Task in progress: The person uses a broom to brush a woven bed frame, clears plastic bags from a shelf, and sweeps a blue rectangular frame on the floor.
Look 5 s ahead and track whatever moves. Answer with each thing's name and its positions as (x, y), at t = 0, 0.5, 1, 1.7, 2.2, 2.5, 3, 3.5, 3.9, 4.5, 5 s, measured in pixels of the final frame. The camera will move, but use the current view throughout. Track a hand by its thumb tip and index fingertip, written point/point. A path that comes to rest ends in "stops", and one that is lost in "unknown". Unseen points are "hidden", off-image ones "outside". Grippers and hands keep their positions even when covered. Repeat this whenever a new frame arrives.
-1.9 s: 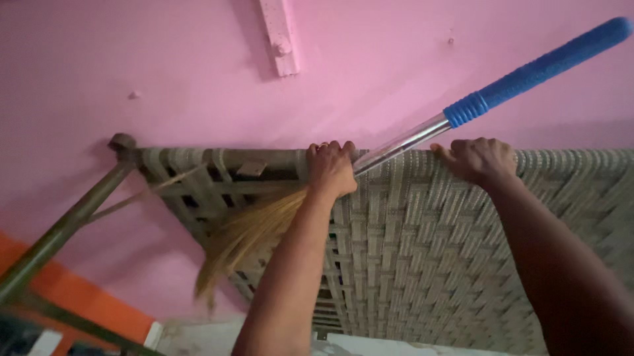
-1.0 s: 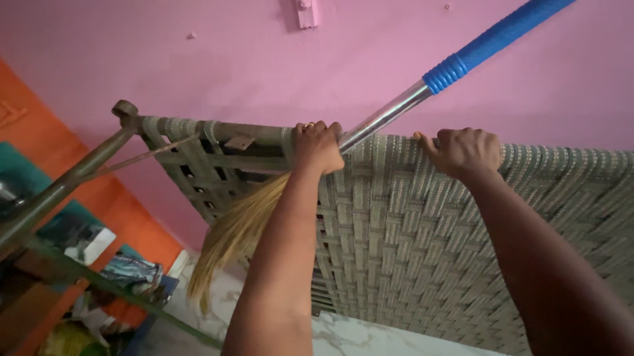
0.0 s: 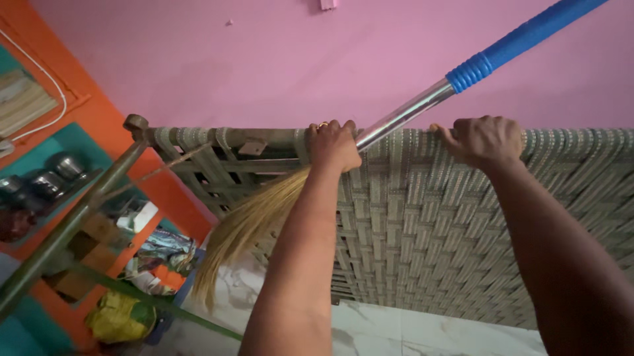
grass broom with blue handle: (369, 139) (365, 160) (314, 195) (277, 264) (259, 305) (236, 336) outside outside outside (318, 318) (601, 291)
woven cot with metal frame: (456, 232) (467, 267) (445, 308) outside outside outside outside outside outside outside outside
left hand: (349, 157)/(350, 132) (341, 179)/(341, 152) (291, 218)/(293, 186) (252, 293)/(255, 252) (234, 343)/(232, 293) outside/(208, 323) outside outside outside/(250, 352) (306, 342)/(307, 295) (574, 316)/(555, 233)
right hand: (437, 129)/(473, 147) (442, 149)/(483, 173) (396, 178)/(443, 201) (370, 242)/(425, 269) (361, 268)/(417, 298) (342, 282)/(398, 311) (311, 336)/outside outside/(315, 354) outside/(317, 346) (617, 301)/(624, 250) outside

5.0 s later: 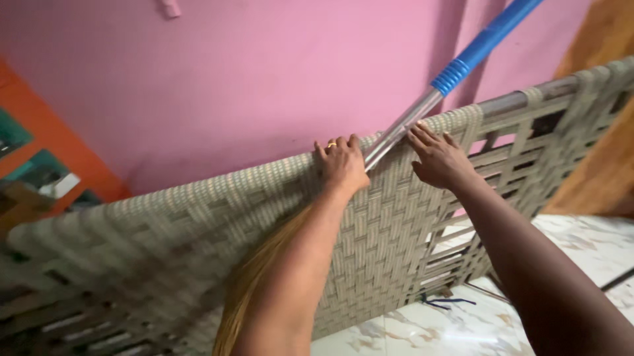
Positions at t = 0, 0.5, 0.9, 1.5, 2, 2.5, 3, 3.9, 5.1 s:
grass broom with blue handle: (369, 163) (454, 134) (512, 119) (506, 132) (511, 138) (533, 135) (588, 126) (615, 135) (458, 181)
woven cot with metal frame: (297, 267) (361, 241) (406, 223) (386, 240) (386, 256) (399, 247) (423, 239) (456, 244) (415, 277)
left hand: (360, 177)/(349, 139) (449, 152)/(441, 111) (509, 136)/(504, 93) (487, 149)/(489, 116) (495, 150)/(501, 114) (516, 149)/(523, 111) (567, 141)/(577, 107) (598, 147)/(615, 111) (483, 189)/(472, 149)
right hand: (416, 165)/(407, 128) (504, 135)/(495, 100) (564, 127)/(543, 90) (583, 117)/(567, 89) (568, 121)/(569, 100) (592, 117)/(598, 98) outside outside outside/(633, 129)

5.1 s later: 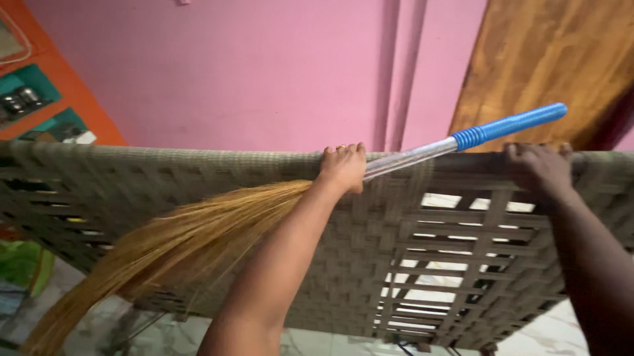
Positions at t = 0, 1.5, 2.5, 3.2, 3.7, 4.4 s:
grass broom with blue handle: (337, 176) (223, 188) (122, 211) outside outside outside
woven cot with metal frame: (302, 252) (311, 270) (280, 268) (31, 272) stops
left hand: (353, 187)/(357, 151) (221, 195)/(219, 179) (125, 215)/(115, 183) outside outside outside
right hand: (515, 153)/(517, 159) (287, 173)/(315, 190) (223, 172)/(224, 135) (57, 244)/(39, 207) outside outside

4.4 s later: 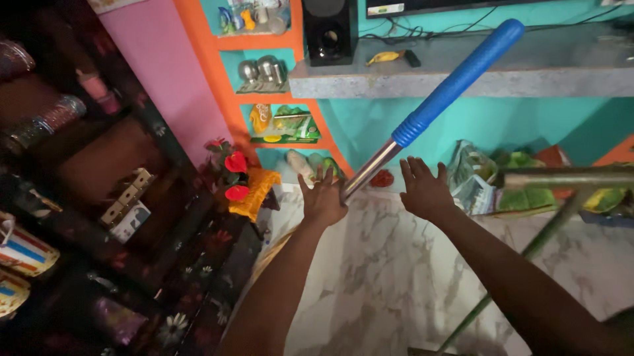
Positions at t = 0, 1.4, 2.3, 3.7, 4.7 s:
grass broom with blue handle: (343, 196) (383, 135) (461, 127) outside outside
left hand: (342, 206)/(343, 179) (383, 143)/(382, 138) (456, 135)/(463, 129) (585, 102)/(594, 92) outside
right hand: (404, 195)/(405, 160) (428, 148)/(443, 134) (472, 134)/(475, 133) outside outside

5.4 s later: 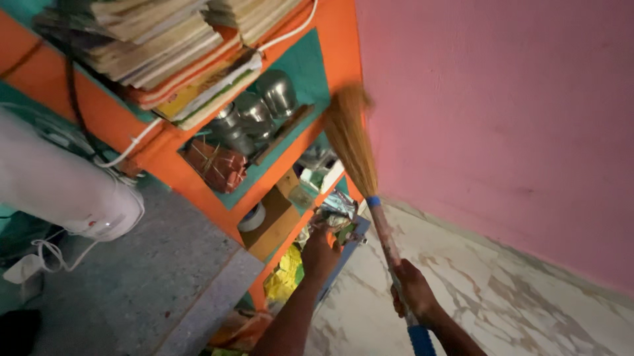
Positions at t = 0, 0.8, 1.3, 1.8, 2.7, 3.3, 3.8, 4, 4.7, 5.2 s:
grass broom with blue handle: (379, 218) (384, 245) (386, 260) (402, 256) (511, 268) (556, 143) (555, 285) (548, 269) outside outside
left hand: (338, 242)/(331, 227) (346, 270)/(342, 258) (341, 271)/(336, 261) (335, 274)/(331, 262) (354, 254)/(353, 244) (433, 244)/(429, 231) (416, 263)/(411, 249) (422, 261)/(416, 247) (541, 260)/(535, 238) (598, 255)/(595, 226)
right hand: (397, 265)/(394, 278) (390, 296)/(390, 298) (388, 289)/(391, 291) (417, 308)/(428, 293) (538, 303)/(542, 293) (606, 238)/(633, 195) (580, 304)/(578, 286) (617, 324)/(611, 290) outside outside

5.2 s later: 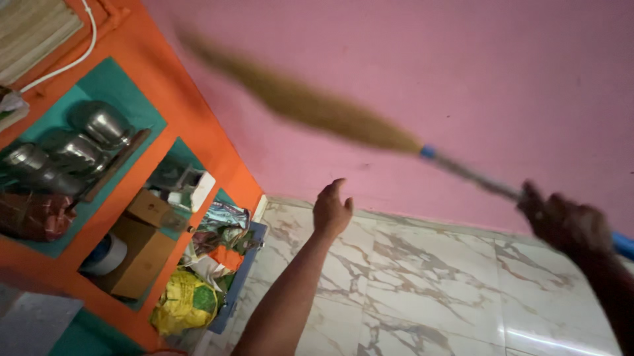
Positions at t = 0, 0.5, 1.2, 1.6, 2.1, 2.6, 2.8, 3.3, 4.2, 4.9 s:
grass broom with blue handle: (451, 165) (493, 187) (345, 130) (303, 179) (327, 184) (429, 125) (470, 207) (522, 154) (589, 255) (557, 200)
left hand: (351, 199)/(342, 179) (361, 205)/(353, 186) (278, 209)/(265, 190) (233, 218)/(219, 199) (246, 204)/(232, 186) (302, 187)/(291, 166) (323, 196)/(313, 175) (403, 168)/(387, 134) (436, 181)/(423, 146) (495, 159)/(491, 121)
right hand: (527, 212)/(533, 187) (538, 247)/(557, 242) (384, 186)/(395, 174) (332, 202)/(338, 201) (375, 203)/(380, 190) (482, 176)/(501, 180) (517, 238)/(538, 241) (619, 202)/outside outside (622, 245)/outside

